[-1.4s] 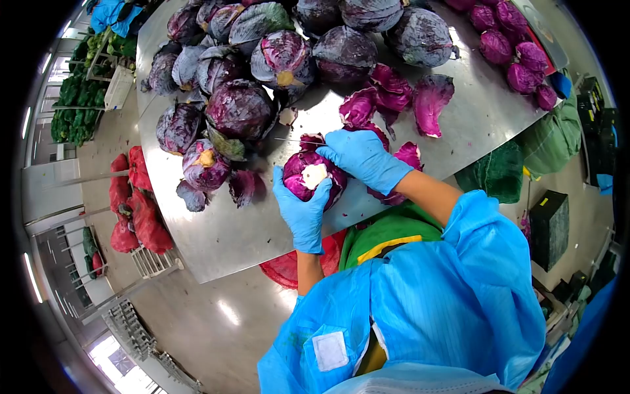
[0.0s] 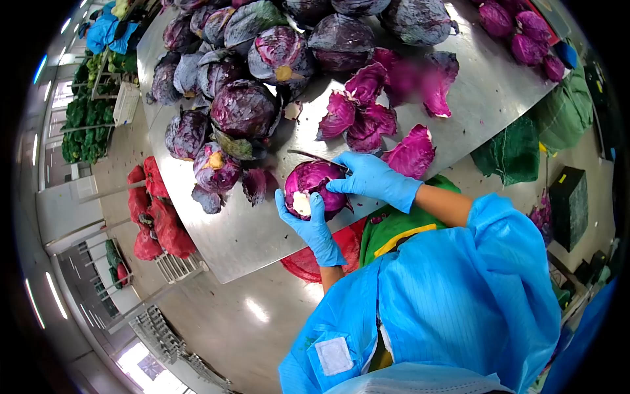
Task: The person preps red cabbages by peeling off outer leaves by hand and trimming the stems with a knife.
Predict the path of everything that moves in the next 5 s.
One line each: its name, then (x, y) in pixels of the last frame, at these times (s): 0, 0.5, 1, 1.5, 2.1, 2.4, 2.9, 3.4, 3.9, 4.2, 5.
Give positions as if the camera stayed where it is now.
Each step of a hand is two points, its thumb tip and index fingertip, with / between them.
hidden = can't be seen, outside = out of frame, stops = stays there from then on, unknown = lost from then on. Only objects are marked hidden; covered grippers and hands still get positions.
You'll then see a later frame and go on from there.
thin-bladed knife: (317, 158) (316, 168) (314, 179) (329, 86) (310, 191) (311, 196) (310, 189) (308, 183) (296, 163) hidden hidden
cupped purple cabbage leaf: hidden (355, 172) (381, 138) stops
left hand: (315, 194)/(279, 192) (307, 204)/(281, 200) (307, 193)/(288, 184) (318, 199)/(289, 185) (318, 188)/(289, 174) (317, 183)/(286, 172) (329, 208)/(292, 184) (323, 192)/(283, 185) (334, 200)/(277, 182) (339, 195)/(281, 171) (323, 196)/(271, 188)
right hand: (331, 188)/(337, 161) (361, 156)/(361, 148) (334, 184)/(316, 155) (352, 108)/(346, 94) (333, 180)/(311, 167) (332, 177)/(315, 167) (344, 107)/(332, 86) (330, 178)/(323, 162) (319, 176)/(312, 147) (319, 179)/(310, 152) (324, 182)/(314, 150)

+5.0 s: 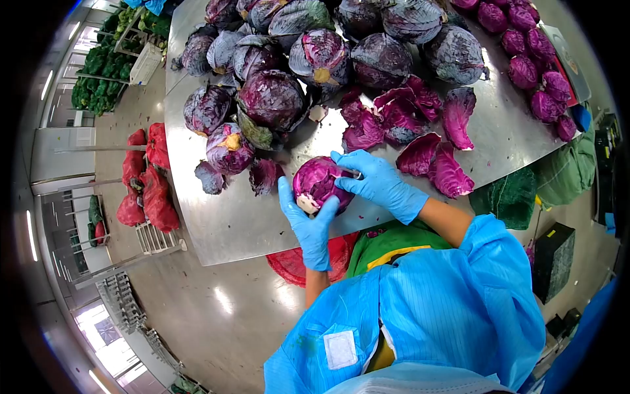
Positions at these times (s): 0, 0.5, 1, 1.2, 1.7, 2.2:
thin-bladed knife: hidden hidden (319, 190) (321, 192) (328, 157) (330, 197)
left hand: (333, 200)/(283, 182) (312, 206)/(285, 183) (336, 194)/(294, 168) (339, 192)/(294, 169) (350, 204)/(293, 181) (346, 198)/(302, 171)
right hand: (338, 187)/(335, 155) (385, 112)/(386, 87) (345, 187)/(342, 168) (348, 179)/(338, 161) (344, 183)/(342, 160) (350, 178)/(334, 162)

